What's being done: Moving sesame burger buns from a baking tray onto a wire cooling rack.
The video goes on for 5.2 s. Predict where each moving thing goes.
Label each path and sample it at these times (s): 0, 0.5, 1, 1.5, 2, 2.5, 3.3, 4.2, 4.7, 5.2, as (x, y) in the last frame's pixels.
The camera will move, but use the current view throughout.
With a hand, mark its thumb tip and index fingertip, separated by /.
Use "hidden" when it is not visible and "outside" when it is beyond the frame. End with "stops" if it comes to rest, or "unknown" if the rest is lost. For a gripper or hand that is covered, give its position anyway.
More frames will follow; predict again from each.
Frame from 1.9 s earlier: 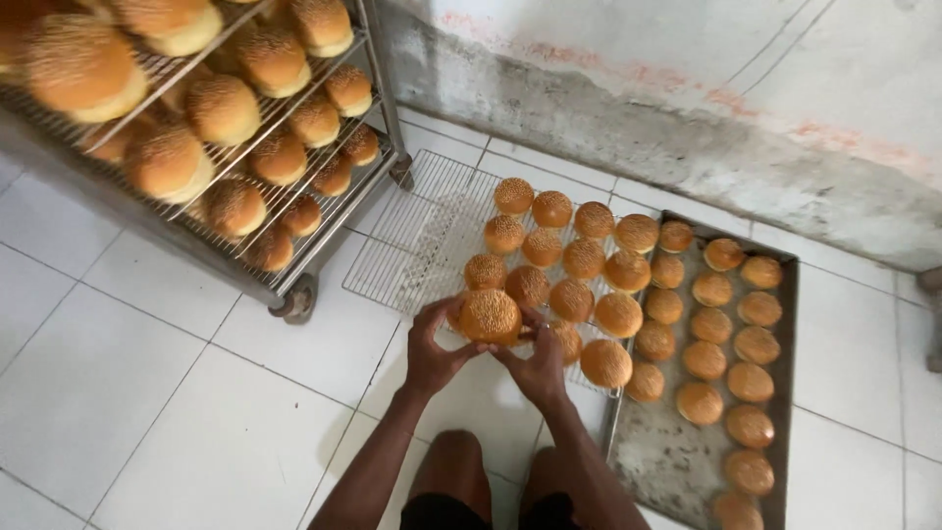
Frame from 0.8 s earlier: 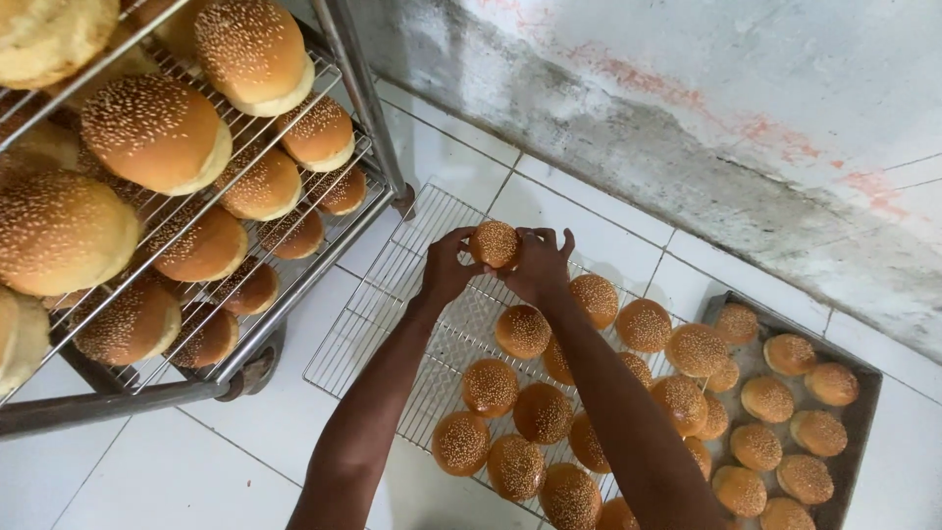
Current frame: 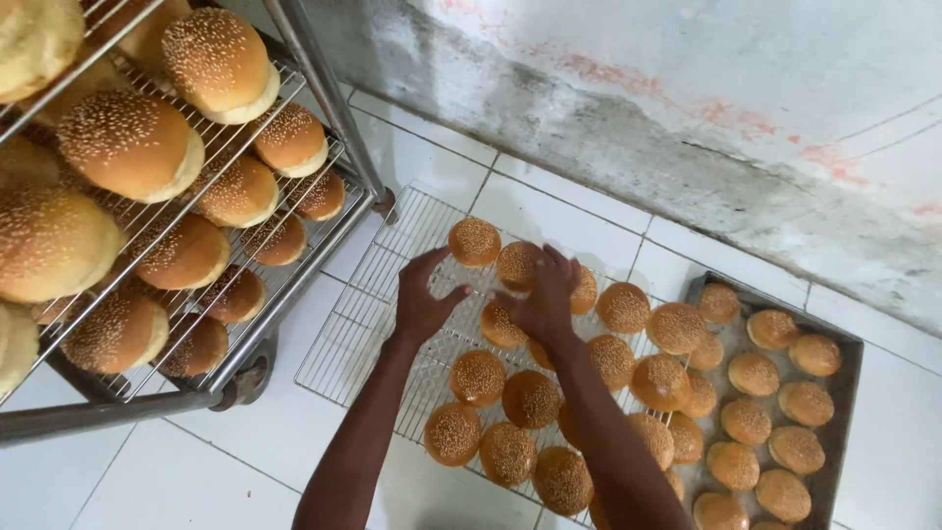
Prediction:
sesame burger bun: (673, 486) (673, 486) (673, 486) (673, 486) (673, 486) (673, 486) (655, 491) outside outside outside
left hand: (470, 290)/(448, 248) (496, 461)/(468, 391) outside outside outside outside (617, 500)/(644, 462) outside/(669, 515) outside outside
right hand: (491, 298)/(526, 245) (537, 468)/(598, 425) outside outside outside outside (643, 522)/(682, 488) outside outside outside

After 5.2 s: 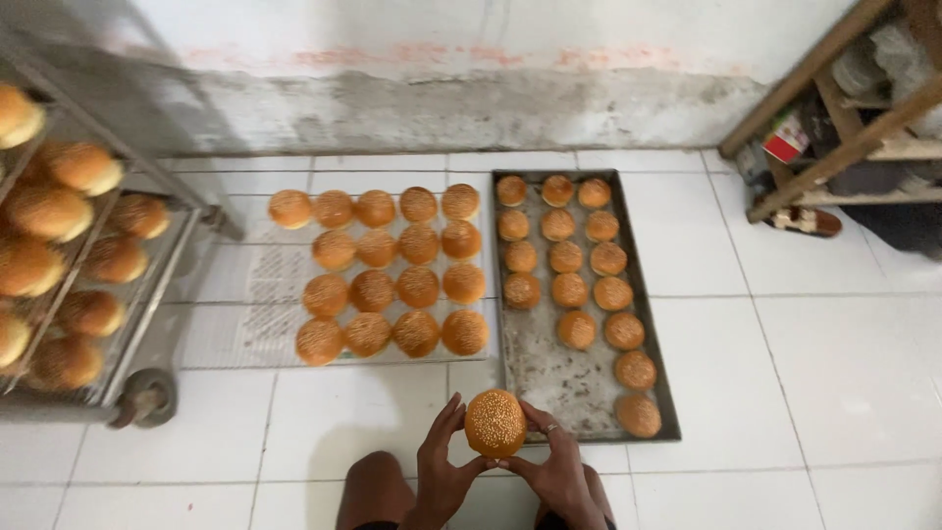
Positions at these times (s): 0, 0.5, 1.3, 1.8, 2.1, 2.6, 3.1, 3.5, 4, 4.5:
sesame burger bun: (495, 423) (422, 420) (279, 288) (273, 241) (279, 235) (275, 234) (279, 248) stops
left hand: (500, 461)/(464, 402) (431, 458)/(391, 411) (290, 320)/(251, 284) (280, 267)/(256, 233) (288, 260)/(263, 228) (279, 267)/(255, 230) (282, 321)/(245, 293) (376, 371)/(333, 317) (495, 427)/(464, 361) (561, 462)/(535, 398)
right hand: (498, 466)/(520, 398) (427, 463)/(447, 392) (291, 319)/(285, 277) (275, 271)/(284, 240) (267, 261)/(281, 238) (266, 266)/(285, 233) (298, 318)/(315, 253) (368, 368)/(389, 298) (485, 421)/(520, 354) (553, 459)/(594, 402)

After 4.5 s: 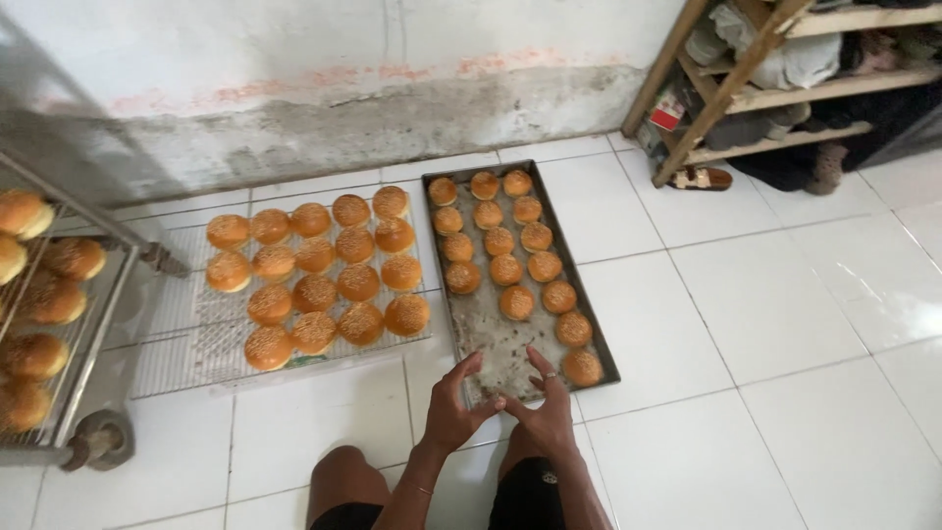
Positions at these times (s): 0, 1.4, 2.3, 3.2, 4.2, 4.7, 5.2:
sesame burger bun: (515, 303) (514, 301) (520, 305) (443, 343) (234, 333) (216, 298) (225, 298)
left hand: (505, 401)/(478, 352) (525, 335)/(496, 303) (514, 338)/(497, 301) (437, 370)/(412, 336) (242, 358)/(203, 343) (224, 322)/(190, 304) (233, 320)/(201, 304)
right hand: (499, 402)/(529, 346) (506, 318)/(530, 292) (510, 330)/(540, 295) (437, 374)/(467, 322) (240, 361)/(252, 309) (221, 326)/(230, 279) (225, 326)/(243, 276)

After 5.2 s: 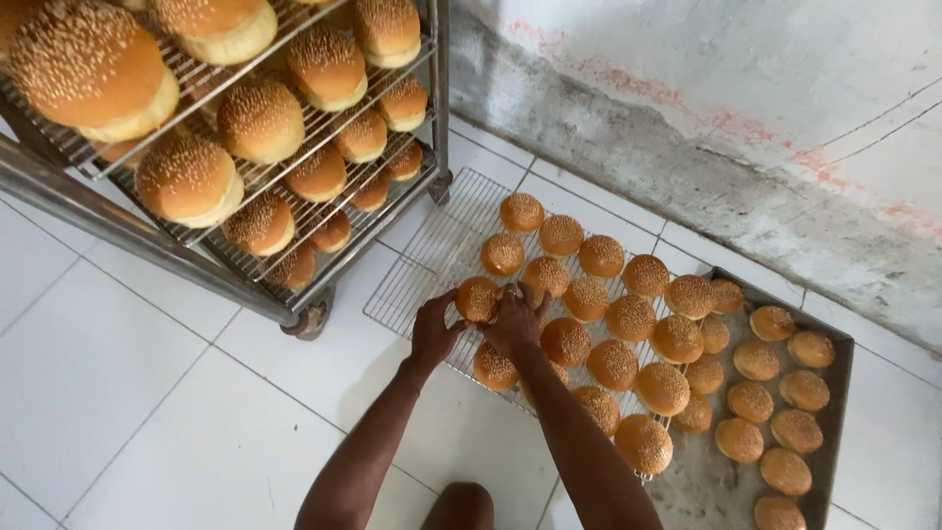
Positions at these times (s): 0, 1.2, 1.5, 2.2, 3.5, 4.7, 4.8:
left hand: (471, 324)/(456, 289) (541, 486)/(531, 437) outside/(582, 487) outside outside outside outside
right hand: (465, 327)/(504, 289) (587, 517)/(641, 481) outside outside outside outside outside

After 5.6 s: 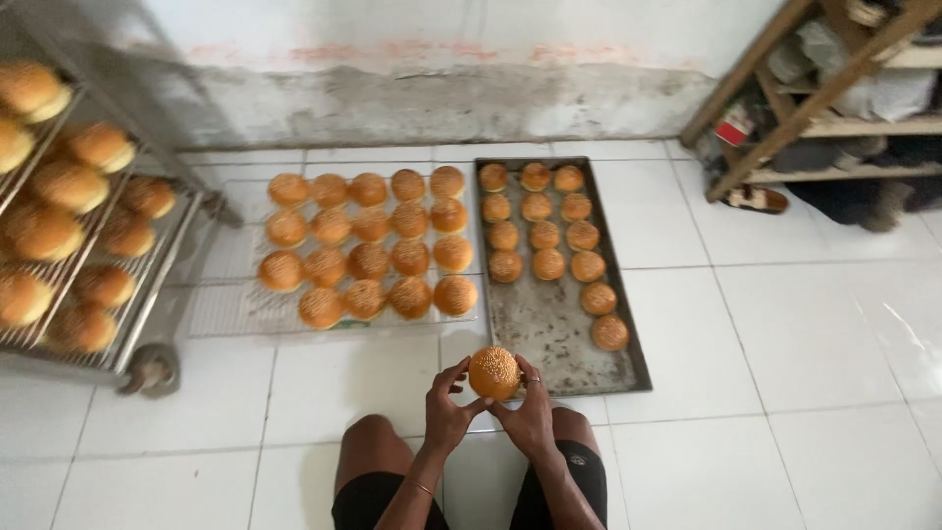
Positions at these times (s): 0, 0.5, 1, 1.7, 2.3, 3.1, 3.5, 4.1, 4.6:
sesame burger bun: (493, 372) (400, 375) (283, 348) (246, 305) (253, 302) (260, 306) stops
left hand: (492, 401)/(469, 357) (412, 403)/(378, 368) (296, 373)/(257, 348) (260, 325)/(226, 304) (270, 326)/(233, 305) (284, 345)/(228, 319) (353, 349)/(310, 311) (493, 396)/(468, 343) (549, 404)/(533, 355)
right hand: (485, 400)/(517, 356) (400, 408)/(426, 350) (290, 374)/(305, 322) (254, 331)/(266, 281) (264, 328)/(267, 284) (301, 330)/(320, 282) (386, 338)/(417, 296) (523, 393)/(562, 362) (563, 400)/(606, 375)

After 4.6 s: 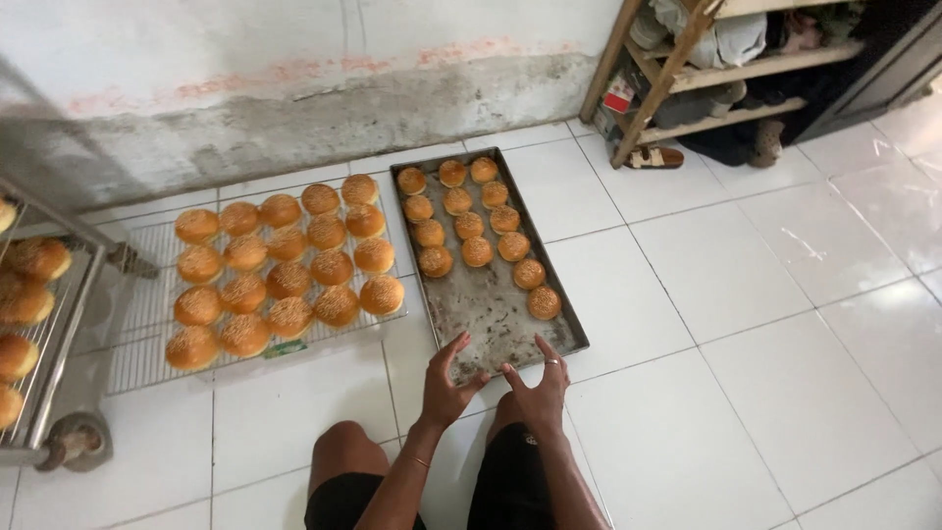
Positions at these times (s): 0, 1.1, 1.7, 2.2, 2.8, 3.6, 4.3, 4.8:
sesame burger bun: (543, 303) (543, 300) (544, 306) (523, 309) (459, 337) (336, 365) (271, 393) (232, 350)
left hand: (489, 374)/(466, 332) (540, 322)/(523, 297) (539, 325)/(529, 296) (526, 325)/(507, 292) (462, 356)/(436, 323) (343, 388)/(301, 361) (281, 416)/(230, 400) (234, 363)/(194, 353)
right hand: (502, 368)/(537, 336) (532, 311)/(559, 300) (536, 316)/(561, 298) (516, 331)/(545, 299) (458, 363)/(485, 326) (337, 394)/(363, 344) (280, 422)/(295, 363) (236, 376)/(248, 323)

